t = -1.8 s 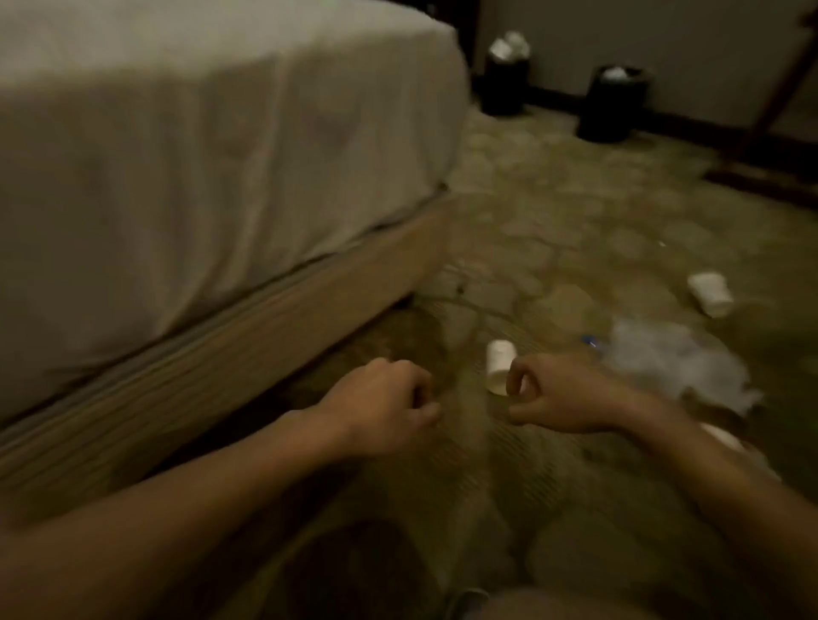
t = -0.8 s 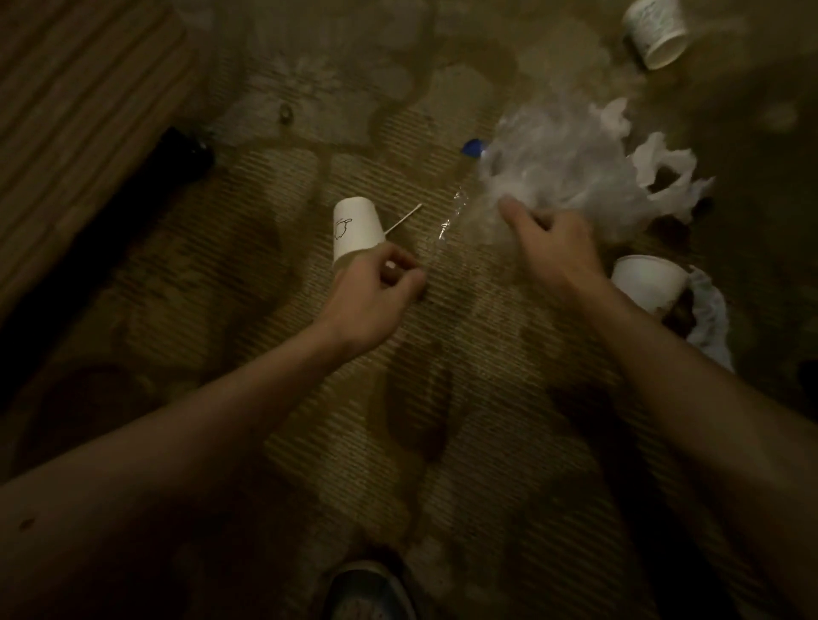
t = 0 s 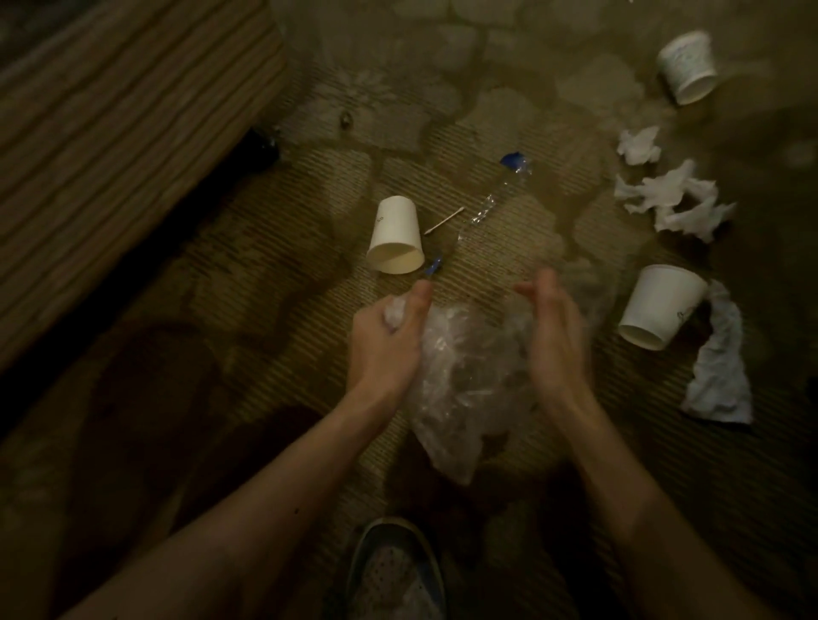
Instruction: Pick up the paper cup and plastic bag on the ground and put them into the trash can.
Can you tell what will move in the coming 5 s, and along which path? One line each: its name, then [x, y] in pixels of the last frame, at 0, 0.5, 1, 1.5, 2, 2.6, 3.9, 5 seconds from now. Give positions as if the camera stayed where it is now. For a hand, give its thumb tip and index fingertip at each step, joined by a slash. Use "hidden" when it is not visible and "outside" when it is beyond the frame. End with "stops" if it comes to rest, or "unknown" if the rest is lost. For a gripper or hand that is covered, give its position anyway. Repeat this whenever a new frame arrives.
clear plastic bag: [467, 377] [415, 381] [434, 373] [435, 363] [525, 385] [527, 427] [388, 330] [125, 418]
white paper cup with small mark: [396, 235] [396, 235] [396, 235] [396, 235] [396, 235] [396, 235] [396, 235] [192, 330]
long greyish wipe: [720, 360] [720, 360] [720, 360] [720, 360] [720, 360] [726, 334] [423, 292] [256, 404]
left hand: [429, 280]/[426, 324] [432, 324]/[429, 325] [418, 278]/[414, 303] [457, 311]/[460, 322] [544, 356]/[529, 351] [537, 359]/[499, 387] [404, 254]/[393, 289] [196, 312]/[232, 347]
right hand: [550, 261]/[498, 283] [503, 295]/[401, 316] [534, 349]/[460, 344] [481, 287]/[433, 323] [582, 296]/[488, 335] [746, 343]/[721, 363] [458, 221]/[411, 268] [195, 319]/[213, 315]

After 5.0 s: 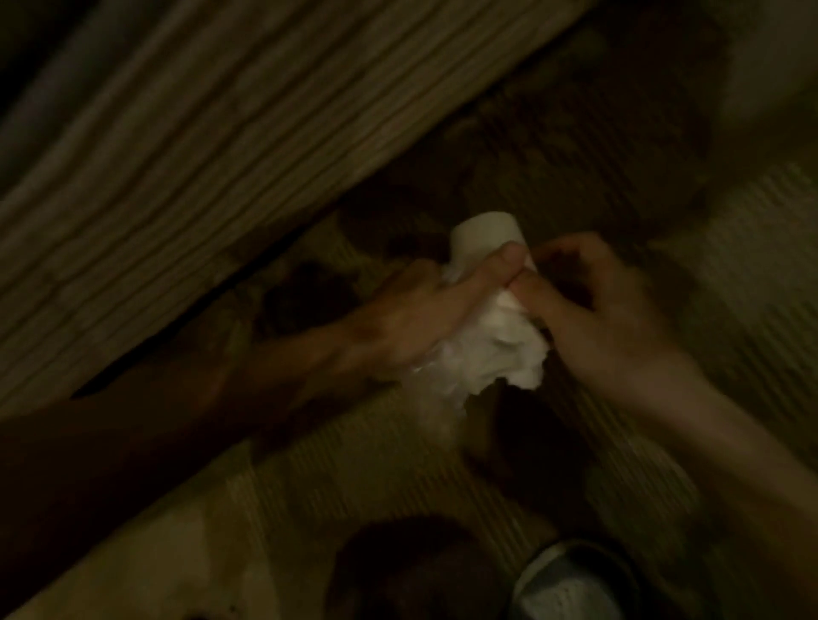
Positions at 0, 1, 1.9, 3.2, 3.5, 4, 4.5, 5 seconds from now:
clear plastic bag: [445, 377] hidden outside hidden hidden hidden hidden hidden
white paper cup with small mark: [488, 245] hidden outside hidden hidden hidden hidden hidden

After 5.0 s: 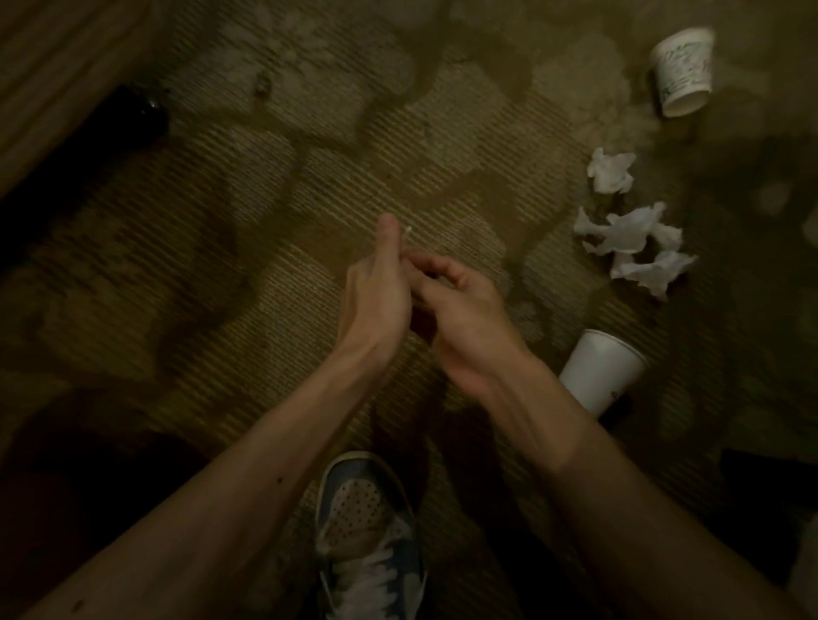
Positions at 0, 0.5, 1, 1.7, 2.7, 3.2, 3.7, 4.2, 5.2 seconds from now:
cotton swab: [408, 233] [460, 243] [510, 253] [514, 253] [477, 210] [457, 186] [483, 208] [486, 212] [514, 296]
clear wrapper with blue ends: [428, 279] [433, 319] hidden hidden hidden hidden hidden hidden hidden
large crumpled tissue: [635, 245] [635, 245] [635, 245] [620, 239] [484, 206] [492, 222] [493, 240] [497, 251] [519, 333]
small crumpled tissue: [611, 171] [611, 171] [611, 171] [611, 171] [611, 171] [611, 171] [611, 171] [608, 166] [541, 364]
left hand: [386, 217]/[438, 262] [412, 232]/[428, 275] [506, 242]/[501, 264] [522, 251]/[518, 271] [483, 174]/[540, 226] [500, 193]/[517, 213] [509, 214]/[498, 240] [517, 212]/[499, 253] [552, 316]/[522, 335]
right hand: [394, 269]/[391, 257] [471, 264]/[462, 270] [546, 238]/[479, 261] [574, 234]/[597, 222] [501, 188]/[463, 227] [550, 177]/[524, 162] [591, 139]/[522, 171] [571, 197]/[587, 178] [571, 334]/[569, 322]

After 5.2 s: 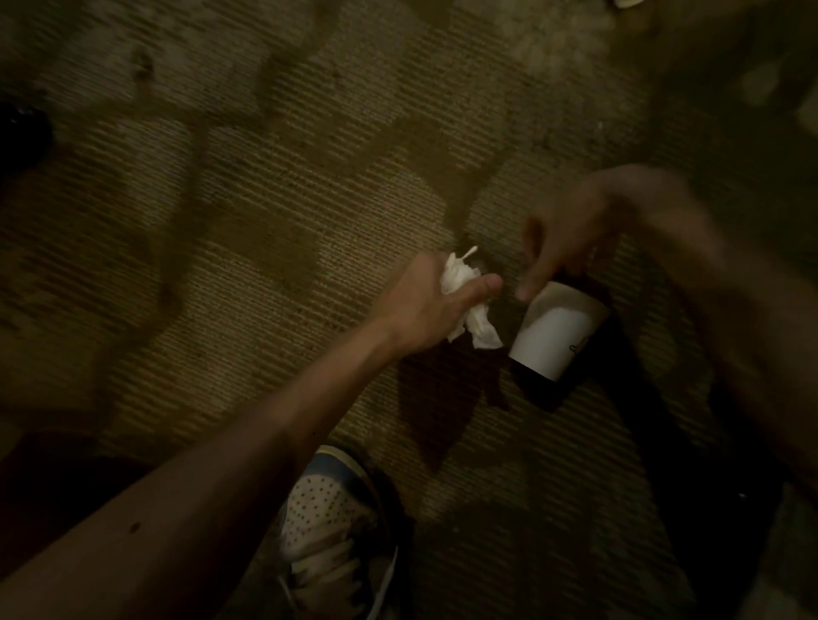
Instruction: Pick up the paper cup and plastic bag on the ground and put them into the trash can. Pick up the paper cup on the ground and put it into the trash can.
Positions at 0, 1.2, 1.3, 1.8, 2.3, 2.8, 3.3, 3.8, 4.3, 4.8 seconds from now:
white paper cup with small logo: [559, 330] outside outside hidden hidden hidden hidden hidden hidden hidden
cotton swab: [469, 253] [3, 350] outside hidden hidden hidden hidden hidden hidden hidden
large crumpled tissue: [465, 297] [32, 396] outside hidden hidden hidden hidden hidden hidden hidden
left hand: [492, 274]/[463, 300] [71, 333]/[78, 373] [12, 407]/[8, 456] unknown
right hand: [512, 291]/[523, 275] [116, 331]/[112, 315] [30, 409]/[24, 396] unknown

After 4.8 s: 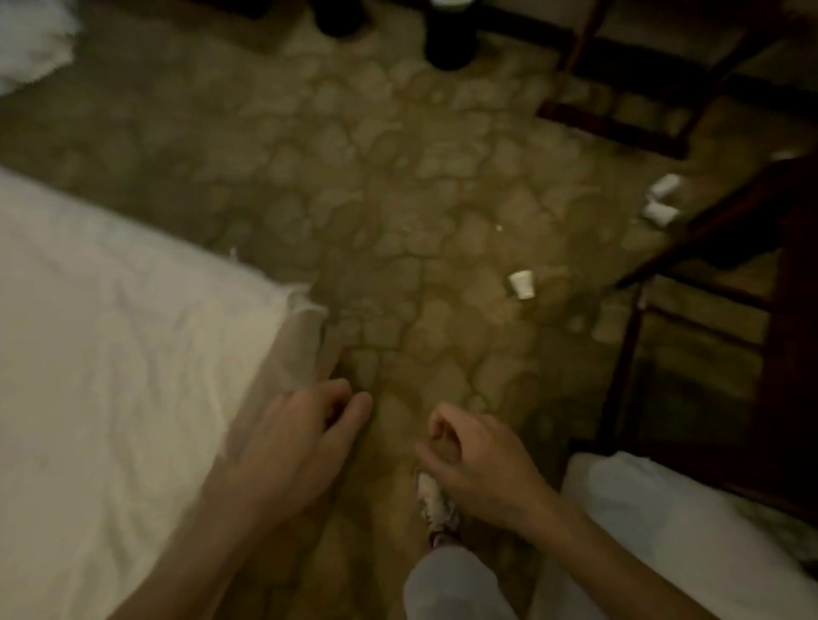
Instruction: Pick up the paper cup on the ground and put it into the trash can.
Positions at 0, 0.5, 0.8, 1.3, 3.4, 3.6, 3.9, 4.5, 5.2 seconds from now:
paper cup with printed lettering: [521, 284] [521, 284] [521, 284] [521, 284] [680, 202] [671, 207] [666, 214] [761, 106] outside
plain white paper cup: [665, 187] [665, 187] [665, 187] [665, 187] [665, 187] [666, 190] [652, 194] [725, 81] outside
paper cup with smiley face: [661, 213] [661, 213] [661, 213] [661, 213] [661, 213] [661, 213] [665, 205] [751, 96] outside
left hand: [357, 408]/[350, 444] [509, 281]/[504, 292] [520, 272]/[518, 277] [525, 267]/[519, 262] [677, 177]/[670, 182] [672, 184]/[674, 182] [668, 185]/[663, 183] [779, 69]/[754, 80] outside
right hand: [401, 455]/[426, 459] [534, 316]/[540, 314] [531, 290]/[536, 291] [531, 278]/[537, 278] [687, 187]/[677, 198] [678, 192]/[672, 202] [673, 197]/[669, 209] [777, 81]/[761, 100] outside

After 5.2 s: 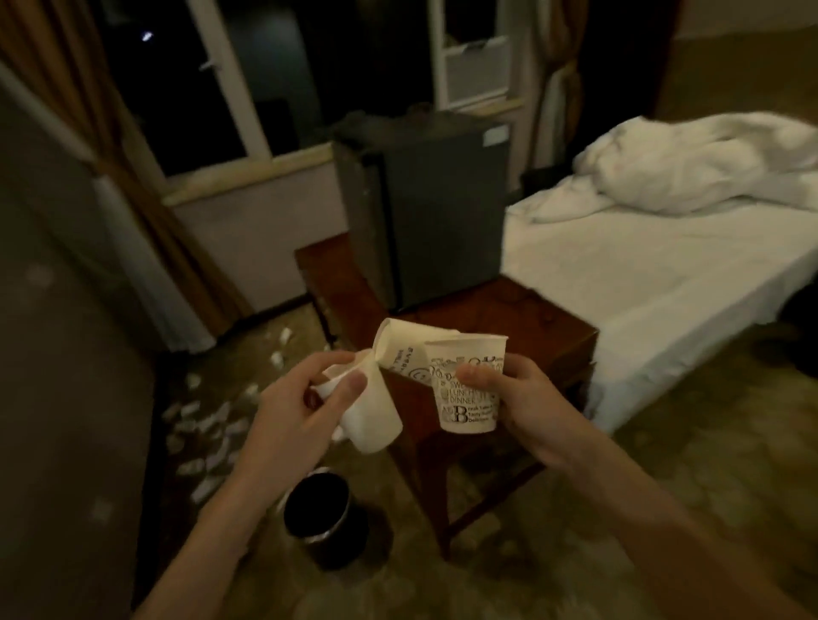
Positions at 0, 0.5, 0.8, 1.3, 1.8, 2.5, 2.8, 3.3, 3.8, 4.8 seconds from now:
paper cup with printed lettering: [465, 382] outside outside outside outside outside outside outside outside outside
plain white paper cup: [364, 404] outside outside outside outside outside outside outside outside hidden
paper cup with smiley face: [405, 350] outside outside outside outside outside outside outside outside outside
left hand: [346, 387]/[351, 361] outside outside outside outside outside outside outside outside outside
right hand: [442, 377]/[431, 365] outside outside outside outside outside outside outside outside outside

